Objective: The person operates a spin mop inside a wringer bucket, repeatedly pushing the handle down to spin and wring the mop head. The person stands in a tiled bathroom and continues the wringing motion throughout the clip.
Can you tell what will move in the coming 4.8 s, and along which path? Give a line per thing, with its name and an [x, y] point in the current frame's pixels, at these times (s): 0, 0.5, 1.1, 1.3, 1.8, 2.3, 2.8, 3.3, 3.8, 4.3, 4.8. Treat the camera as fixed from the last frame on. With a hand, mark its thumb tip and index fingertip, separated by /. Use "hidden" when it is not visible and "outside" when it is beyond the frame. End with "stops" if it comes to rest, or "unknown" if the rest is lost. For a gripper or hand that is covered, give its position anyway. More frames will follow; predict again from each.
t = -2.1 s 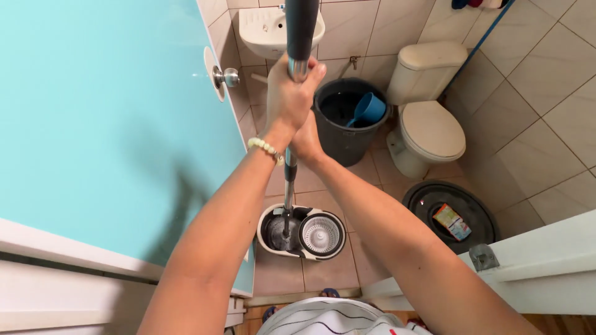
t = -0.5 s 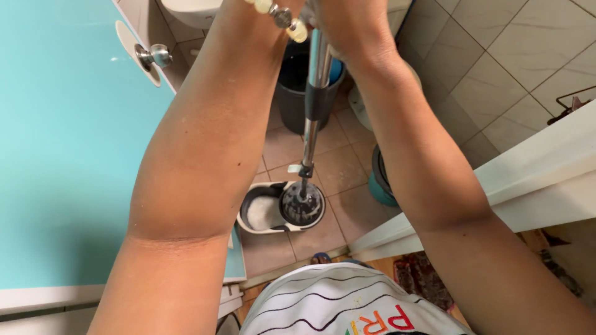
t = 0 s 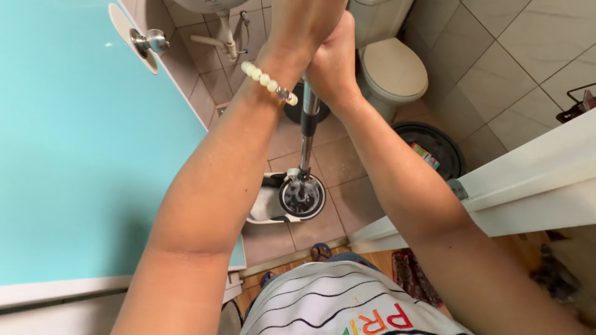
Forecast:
spin mop with steel handle: [310, 116] [299, 120] [301, 124] [296, 108] [302, 117] [297, 112] [301, 127] [303, 110] [298, 109] [301, 120] [299, 110]
right hand: [287, 24]/[301, 40] [285, 64]/[293, 59] [288, 129]/[295, 107] [281, 104]/[288, 85] [287, 136]/[293, 120] [279, 109]/[288, 87] [286, 142]/[292, 120] [287, 134]/[296, 113] [283, 122]/[290, 102] [285, 142]/[291, 128] [280, 113]/[285, 102]

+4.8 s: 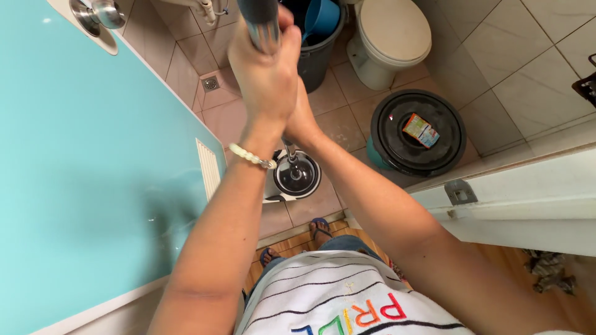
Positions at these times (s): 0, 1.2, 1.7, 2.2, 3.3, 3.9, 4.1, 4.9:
spin mop with steel handle: [279, 93] [276, 110] [274, 104] [274, 118] [275, 100] [277, 112] [276, 103] [278, 102]
left hand: [293, 26]/[279, 30] [292, 97]/[288, 99] [285, 46]/[276, 46] [294, 102]/[290, 103] [289, 52]/[279, 50] [295, 97]/[291, 98] [289, 56]/[281, 53] [293, 48]/[284, 50]
right hand: [259, 95]/[265, 81] [265, 134]/[268, 121] [254, 108]/[260, 87] [264, 135]/[267, 116] [256, 114]/[261, 90] [263, 131]/[267, 109] [256, 111]/[262, 95] [259, 109]/[267, 82]

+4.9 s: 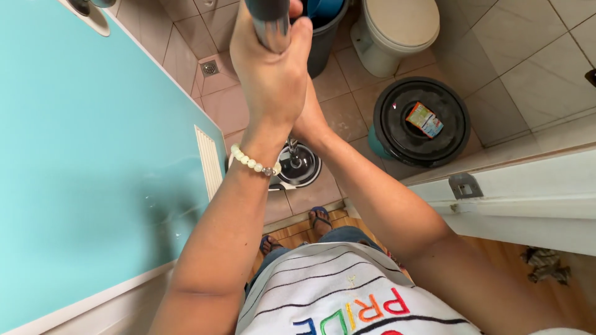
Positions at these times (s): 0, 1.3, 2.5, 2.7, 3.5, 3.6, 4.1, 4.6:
spin mop with steel handle: [283, 93] [289, 99] [302, 95] [294, 108] [262, 237] [252, 270] [249, 173] [285, 98]
left hand: [301, 36]/[291, 38] outside unknown
right hand: [263, 100]/[271, 73] [257, 25]/[259, 18] outside outside [57, 147]/[93, 127] outside/[29, 146] [98, 15]/[144, 31] [255, 29]/[265, 29]

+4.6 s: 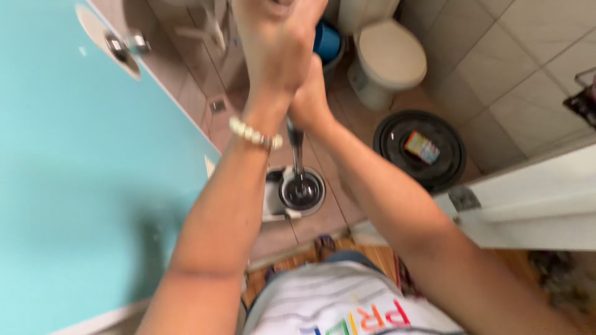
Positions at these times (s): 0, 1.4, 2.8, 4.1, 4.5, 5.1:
spin mop with steel handle: [293, 126] [295, 105] [294, 117] [295, 108] [292, 102] [297, 110]
left hand: outside/[298, 15] [308, 90]/[304, 87] [307, 61]/[301, 62] [308, 60]/[299, 53] [306, 72]/[302, 71] [313, 99]/[310, 97]
right hand: [267, 72]/[275, 71] [280, 134]/[286, 110] [278, 121]/[284, 97] [275, 115]/[287, 86] [276, 120]/[282, 97] [280, 137]/[287, 117]

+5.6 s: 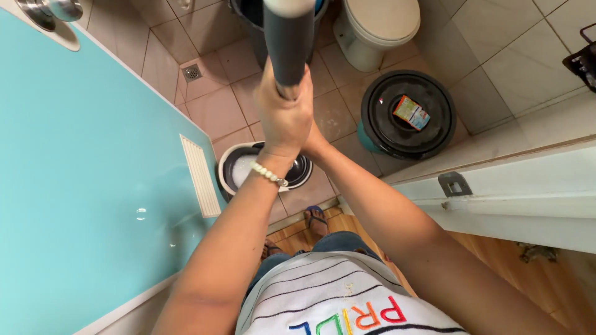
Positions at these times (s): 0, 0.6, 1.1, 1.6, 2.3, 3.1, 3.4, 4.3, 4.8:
spin mop with steel handle: [290, 91] [277, 94] [287, 129] [273, 96] [271, 97] [276, 98] [277, 107] [275, 110] [274, 117]
left hand: [306, 67]/[300, 54] [292, 21]/[284, 17] [302, 107]/[295, 105] [283, 42]/[276, 38] [282, 45]/[276, 42] [292, 77]/[286, 76] [295, 88]/[292, 87] [278, 19]/[270, 33] [293, 103]/[293, 106]
right hand: [266, 117]/[277, 86] [255, 92]/[265, 56] [271, 139]/[278, 110] [255, 97]/[275, 55] [255, 104]/[268, 68] [265, 120]/[273, 94] [265, 124]/[274, 101] [263, 120]/[267, 112] [276, 151]/[282, 139]

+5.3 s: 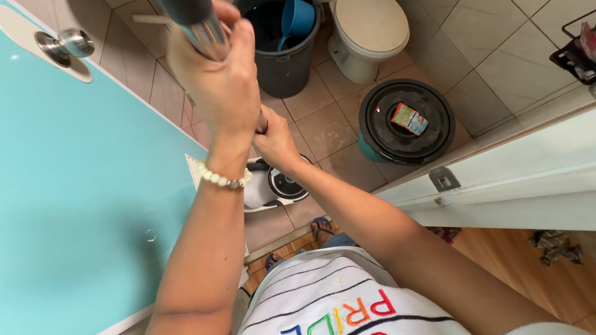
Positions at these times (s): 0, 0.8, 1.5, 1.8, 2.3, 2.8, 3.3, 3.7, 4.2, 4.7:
spin mop with steel handle: [259, 121] [262, 123] [257, 123] [263, 127] [252, 108] [258, 122] [254, 120] [259, 121] [250, 111] [262, 115]
left hand: [251, 34]/[243, 41] [258, 34]/[252, 39] [272, 107]/[270, 111] [259, 25]/[246, 34] [268, 93]/[258, 94] [251, 29]/[238, 29] [269, 101]/[264, 104] [245, 4]/[230, 17] [263, 94]/[257, 99] [255, 2]/[242, 18]
right hand: [251, 132]/[255, 123] [253, 132]/[260, 118] [263, 153]/[274, 139] [252, 139]/[263, 123] [257, 141]/[264, 127] [248, 142]/[258, 124] [259, 143]/[264, 127] [257, 153]/[266, 137] [260, 149]/[269, 134] [257, 152]/[273, 137]

